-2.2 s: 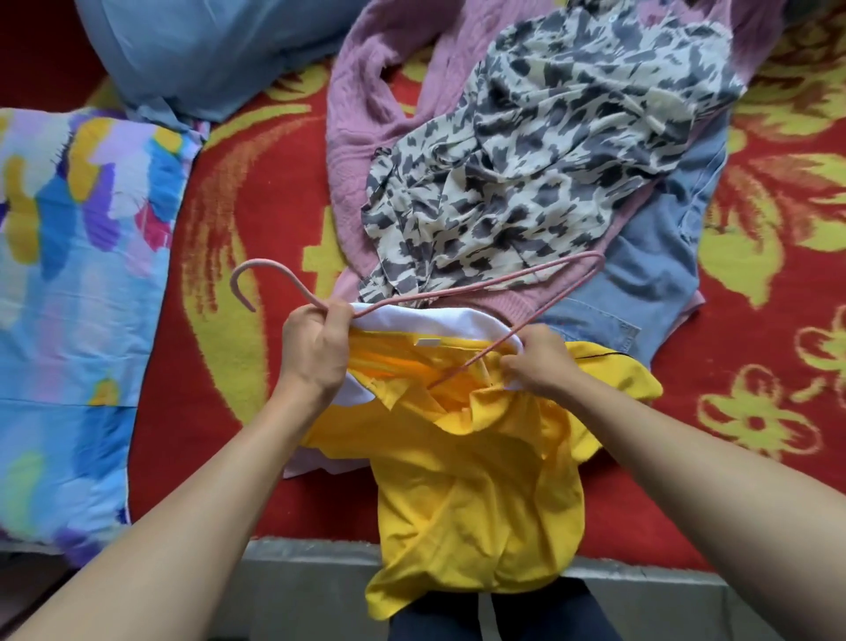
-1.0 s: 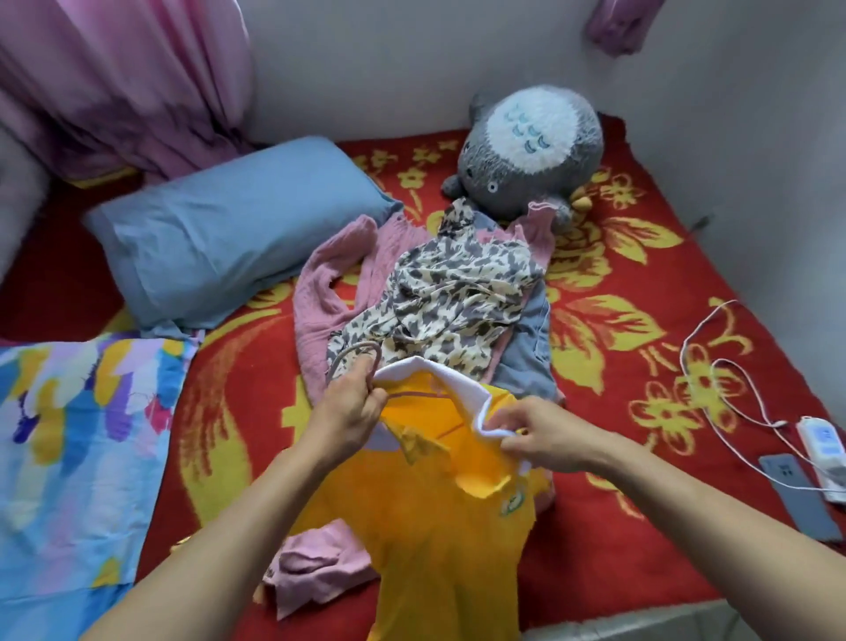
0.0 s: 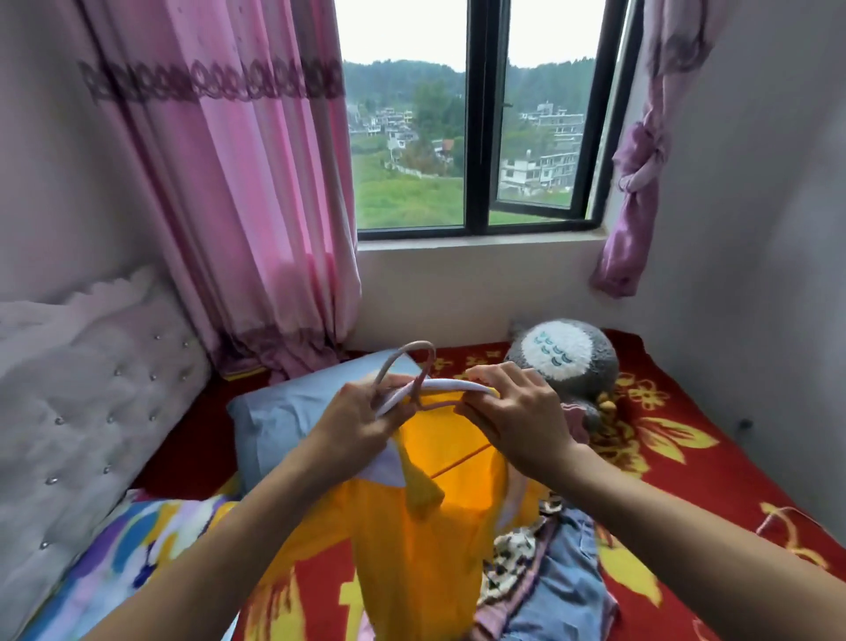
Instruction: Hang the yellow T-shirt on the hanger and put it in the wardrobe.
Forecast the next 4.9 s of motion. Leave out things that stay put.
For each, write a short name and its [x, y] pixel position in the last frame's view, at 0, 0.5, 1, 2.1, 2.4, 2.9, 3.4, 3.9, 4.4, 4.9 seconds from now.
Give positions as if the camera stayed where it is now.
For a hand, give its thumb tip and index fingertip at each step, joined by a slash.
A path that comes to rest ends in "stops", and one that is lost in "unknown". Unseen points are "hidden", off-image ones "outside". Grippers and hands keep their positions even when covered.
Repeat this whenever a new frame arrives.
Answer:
yellow T-shirt: [423, 529] [489, 543] outside hidden hidden hidden hidden hidden hidden hidden
pink hanger: [420, 390] [514, 353] outside hidden hidden hidden hidden hidden hidden hidden
left hand: [417, 406]/[427, 390] [430, 387]/[440, 409] outside unknown
right hand: [462, 401]/[474, 393] [560, 363]/[549, 364] [455, 629]/[381, 634] unknown

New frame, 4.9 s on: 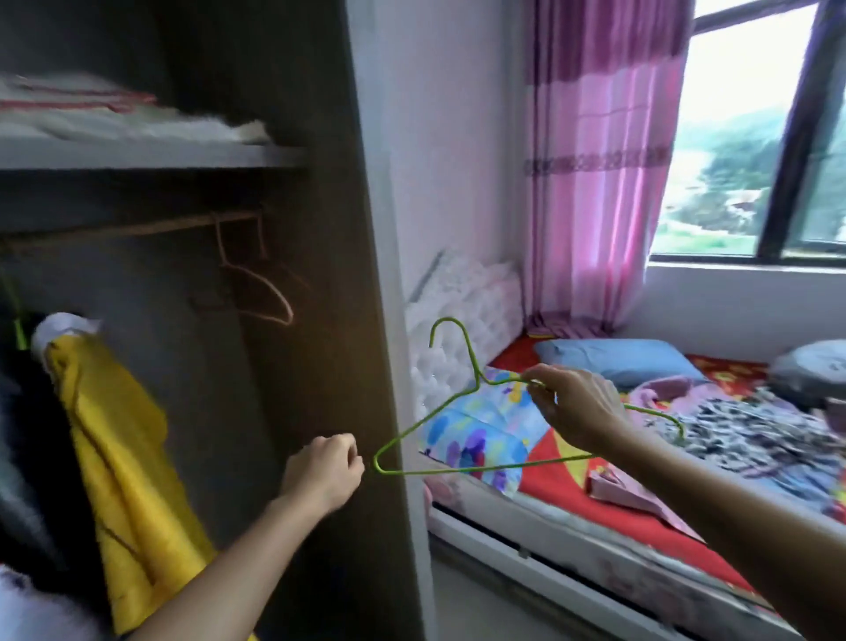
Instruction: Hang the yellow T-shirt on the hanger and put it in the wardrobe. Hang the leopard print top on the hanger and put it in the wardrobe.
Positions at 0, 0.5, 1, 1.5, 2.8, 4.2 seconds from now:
green hanger: [480, 383] [782, 400] outside outside [837, 544] [837, 544]
leopard print top: [740, 434] [740, 434] [740, 434] [740, 434] [723, 429] [750, 427]
left hand: [362, 450]/[357, 450] [607, 454]/[598, 455] [700, 434]/[691, 437] [723, 429]/[717, 432] [646, 444]/[646, 443] [699, 425]/[704, 424]
right hand: [528, 387]/[519, 378] [834, 411]/[839, 417] outside outside [660, 455]/[664, 458] [795, 464]/[790, 448]

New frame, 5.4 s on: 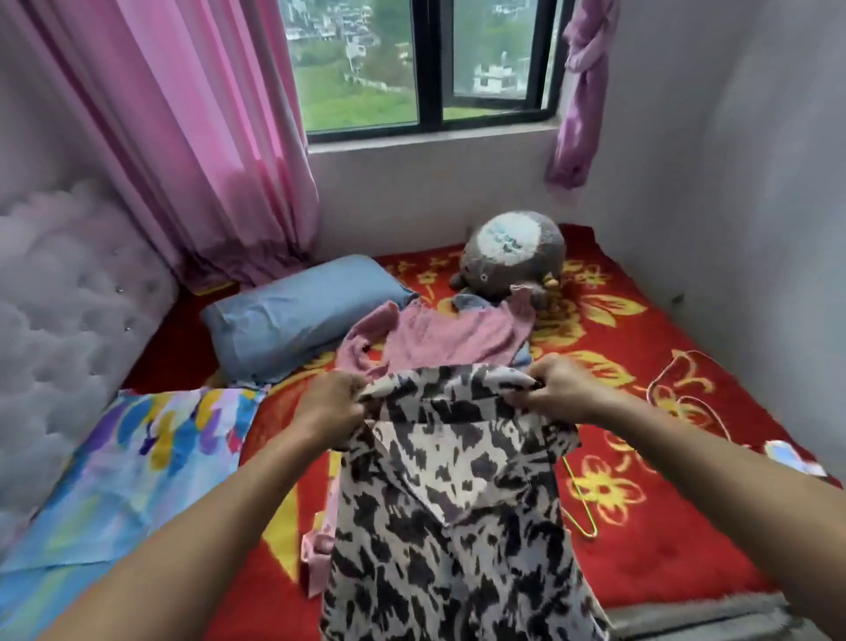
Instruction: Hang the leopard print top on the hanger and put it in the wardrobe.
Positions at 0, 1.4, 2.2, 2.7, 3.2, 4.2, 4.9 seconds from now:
green hanger: [576, 496] [514, 402] [439, 444] [409, 438] [408, 442] [405, 457] [408, 441]
leopard print top: [456, 529] [460, 500] [448, 504] [441, 509] [442, 490] stops
left hand: [366, 407]/[365, 407] [405, 416]/[404, 430] [392, 443]/[398, 444] [392, 441]/[395, 443] [406, 434]/[394, 458] [416, 434]/[403, 460] [399, 424]/[402, 433]
right hand: [507, 399]/[522, 406] [511, 393]/[517, 400] [438, 433]/[436, 437] [456, 449]/[464, 454] [502, 462]/[497, 463] [496, 411]/[494, 417] [452, 432]/[458, 433]

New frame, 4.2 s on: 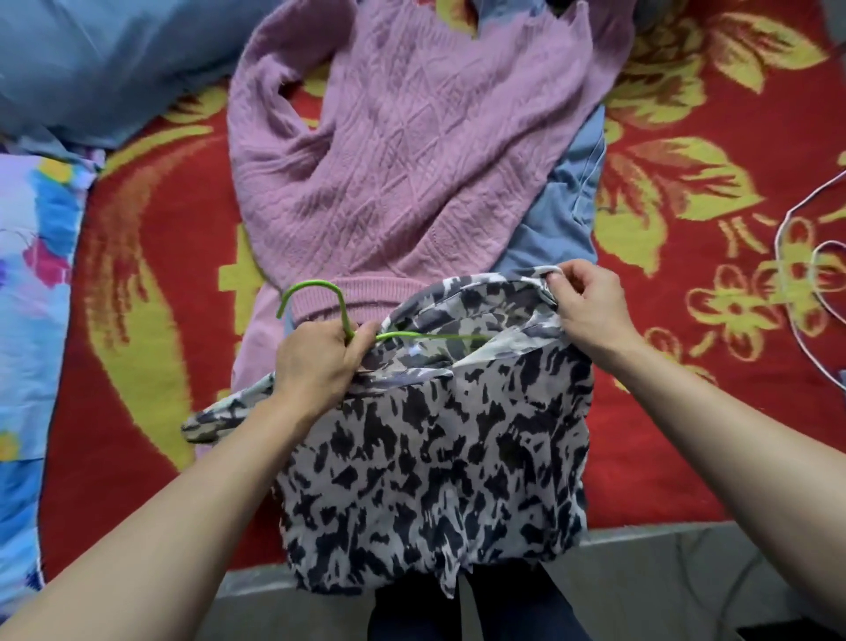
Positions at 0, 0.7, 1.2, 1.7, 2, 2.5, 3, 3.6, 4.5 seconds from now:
green hanger: [360, 337] [366, 310] [326, 324] [377, 325] [363, 315] [388, 206] hidden hidden hidden
leopard print top: [436, 456] [435, 455] [428, 466] [427, 463] [426, 461] [420, 445] [345, 401] hidden hidden
left hand: [380, 312]/[353, 355] [343, 296]/[348, 325] [306, 317]/[316, 348] [377, 311]/[366, 345] [332, 308]/[353, 330] [294, 236]/[257, 151] unknown
right hand: [552, 271]/[542, 280] [455, 309]/[465, 306] [500, 324]/[493, 346] [444, 312]/[458, 327] [480, 289]/[524, 327] [566, 168]/[605, 237] unknown

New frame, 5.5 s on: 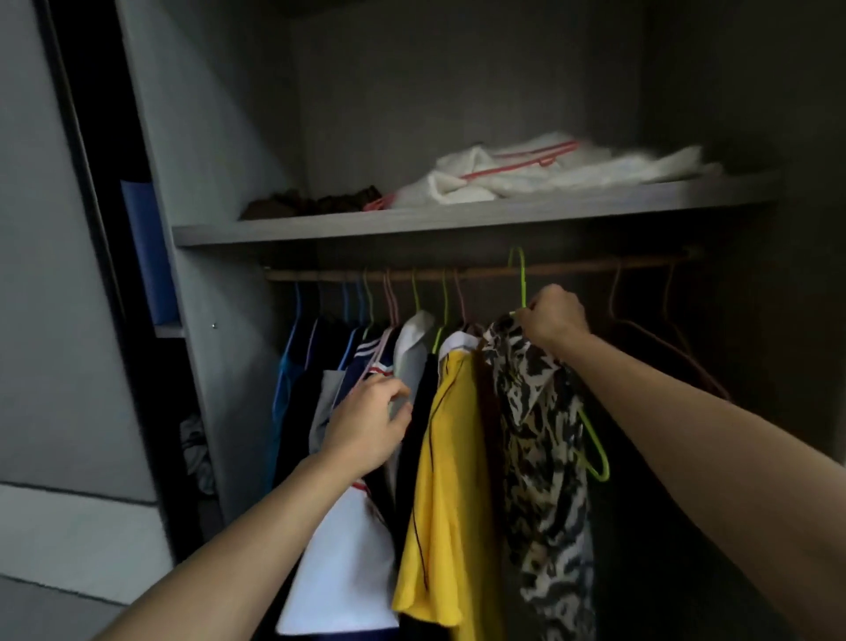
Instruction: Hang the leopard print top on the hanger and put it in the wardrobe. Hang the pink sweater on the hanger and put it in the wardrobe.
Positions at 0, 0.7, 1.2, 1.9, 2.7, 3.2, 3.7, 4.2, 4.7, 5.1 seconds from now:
green hanger: [524, 304] [498, 333] [498, 333] [498, 333] hidden hidden hidden hidden hidden hidden
leopard print top: [545, 476] [476, 414] [476, 414] [476, 414] hidden hidden hidden hidden hidden hidden
pink hanger: [628, 326] [645, 327] [624, 302] outside hidden hidden hidden hidden hidden hidden
left hand: [410, 401]/[412, 394] [458, 332]/[466, 329] [514, 366]/[511, 365] [633, 515]/[634, 501] unknown
right hand: [519, 312]/[527, 318] [545, 309]/[552, 309] [631, 317]/[637, 319] outside unknown

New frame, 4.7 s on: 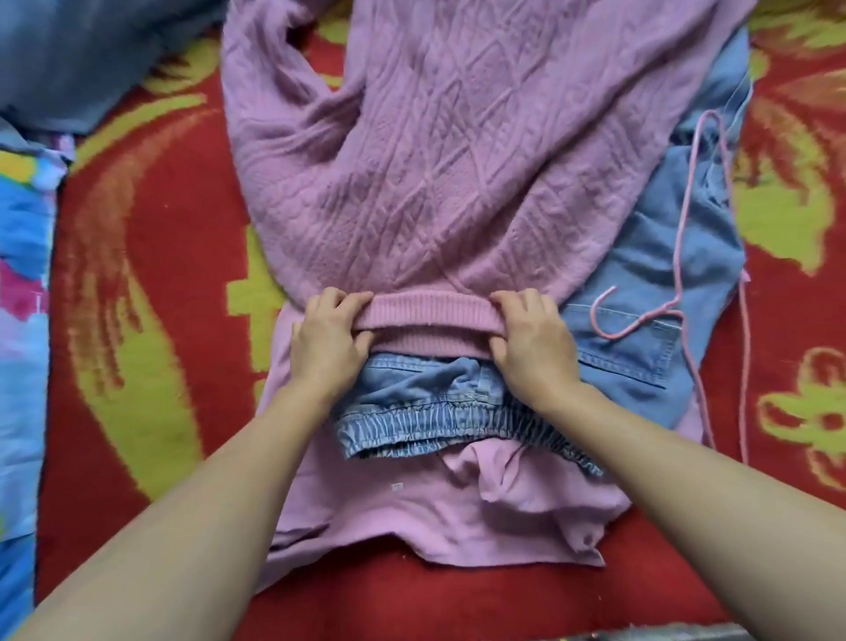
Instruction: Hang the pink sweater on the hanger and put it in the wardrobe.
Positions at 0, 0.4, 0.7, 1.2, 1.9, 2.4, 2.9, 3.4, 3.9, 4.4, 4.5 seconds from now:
pink hanger: [675, 308] [675, 308] [675, 308] [675, 308] [675, 308] [675, 308] [688, 269] [826, 369] [529, 359] [449, 316] [433, 324]
pink knit sweater: [456, 132] [471, 137] [527, 246] hidden hidden outside [571, 622] [497, 554] outside [490, 572] [484, 587]
left hand: [372, 332]/[367, 295] [314, 407]/[324, 395] outside/[279, 622] unknown
right hand: [493, 339]/[497, 305] [517, 359]/[532, 349] [690, 530]/[614, 466] unknown

